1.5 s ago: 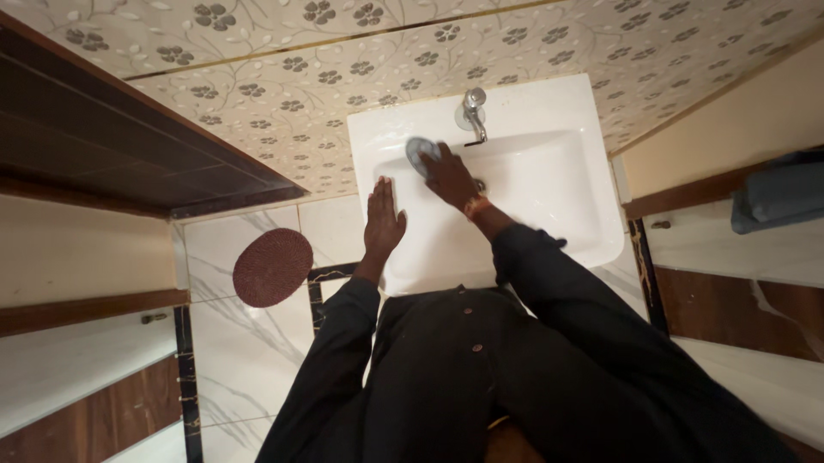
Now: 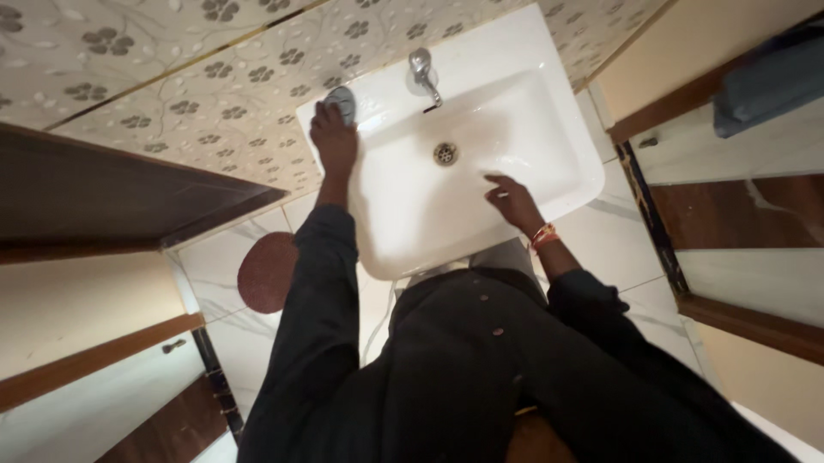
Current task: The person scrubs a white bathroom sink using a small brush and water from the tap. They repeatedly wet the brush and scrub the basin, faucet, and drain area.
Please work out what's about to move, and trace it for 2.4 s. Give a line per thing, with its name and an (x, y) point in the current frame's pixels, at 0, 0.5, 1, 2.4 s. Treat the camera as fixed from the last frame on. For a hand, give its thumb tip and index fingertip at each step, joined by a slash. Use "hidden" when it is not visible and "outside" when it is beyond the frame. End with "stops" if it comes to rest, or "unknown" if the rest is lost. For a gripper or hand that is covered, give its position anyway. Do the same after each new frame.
small grey-blue scrub brush: (340, 104) (423, 147) (508, 213) (478, 195)
left hand: (353, 123)/(329, 99) (423, 167)/(408, 134) (510, 228)/(491, 172) (431, 235)/(409, 206)
right hand: (487, 194)/(487, 176) (526, 193)/(524, 176) (510, 214)/(503, 203) (468, 225)/(458, 192)

